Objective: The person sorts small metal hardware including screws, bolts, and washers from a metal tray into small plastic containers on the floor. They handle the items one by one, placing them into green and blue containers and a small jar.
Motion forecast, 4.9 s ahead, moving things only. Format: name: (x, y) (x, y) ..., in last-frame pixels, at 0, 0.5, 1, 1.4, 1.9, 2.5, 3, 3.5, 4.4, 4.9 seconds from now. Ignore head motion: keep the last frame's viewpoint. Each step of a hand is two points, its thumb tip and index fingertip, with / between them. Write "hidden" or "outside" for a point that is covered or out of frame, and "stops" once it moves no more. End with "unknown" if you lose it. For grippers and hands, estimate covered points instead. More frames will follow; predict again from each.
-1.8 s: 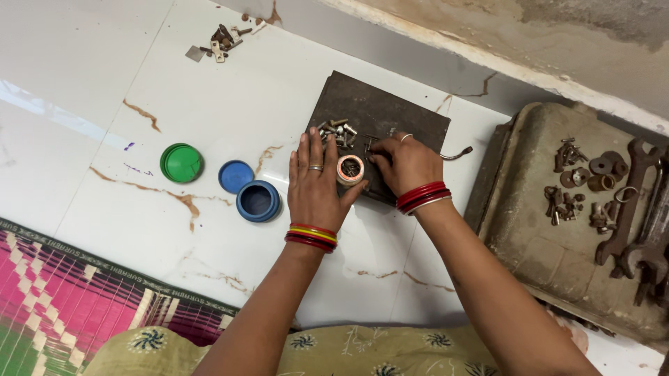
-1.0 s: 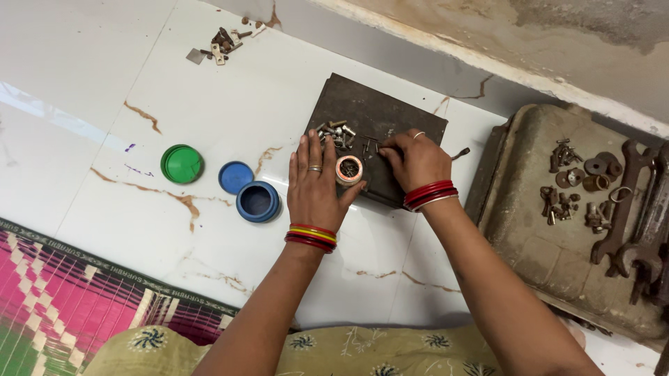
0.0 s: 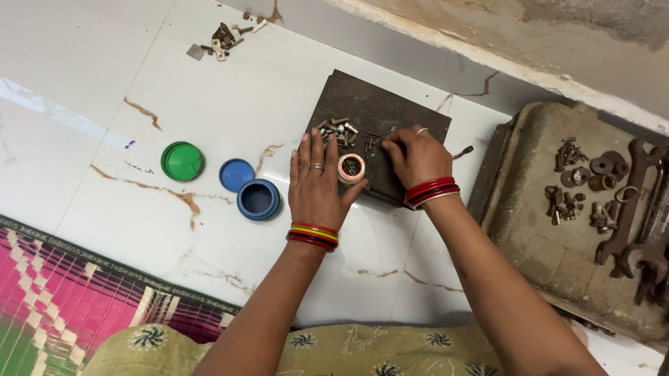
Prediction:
right hand: (387, 144)/(389, 142) (379, 149)/(385, 146) (374, 146)/(377, 143) (377, 145)/(373, 137) (378, 147)/(381, 144) (369, 153)/(365, 145) (372, 182)/(347, 169) (376, 179)/(350, 162) (369, 161)/(377, 161) (361, 162)/(363, 156)

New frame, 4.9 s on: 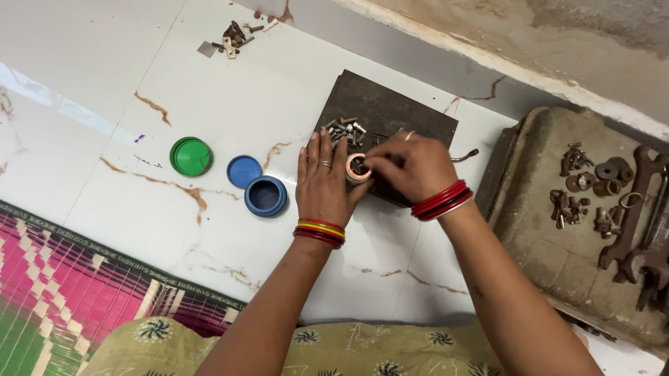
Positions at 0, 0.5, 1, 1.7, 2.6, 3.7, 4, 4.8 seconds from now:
right hand: (371, 162)/(373, 156) (381, 153)/(383, 134) (386, 151)/(389, 147) (370, 163)/(368, 159) (372, 165)/(365, 157) (371, 165)/(375, 162) (364, 180)/(360, 174) (391, 141)/(398, 137)

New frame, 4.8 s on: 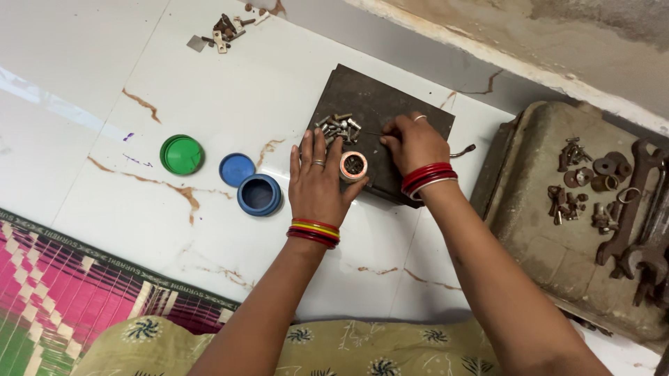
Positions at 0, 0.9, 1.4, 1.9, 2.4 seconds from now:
right hand: (384, 138)/(392, 134) (363, 157)/(370, 145) (355, 170)/(373, 151) (360, 165)/(367, 152) (404, 186)/(412, 152)

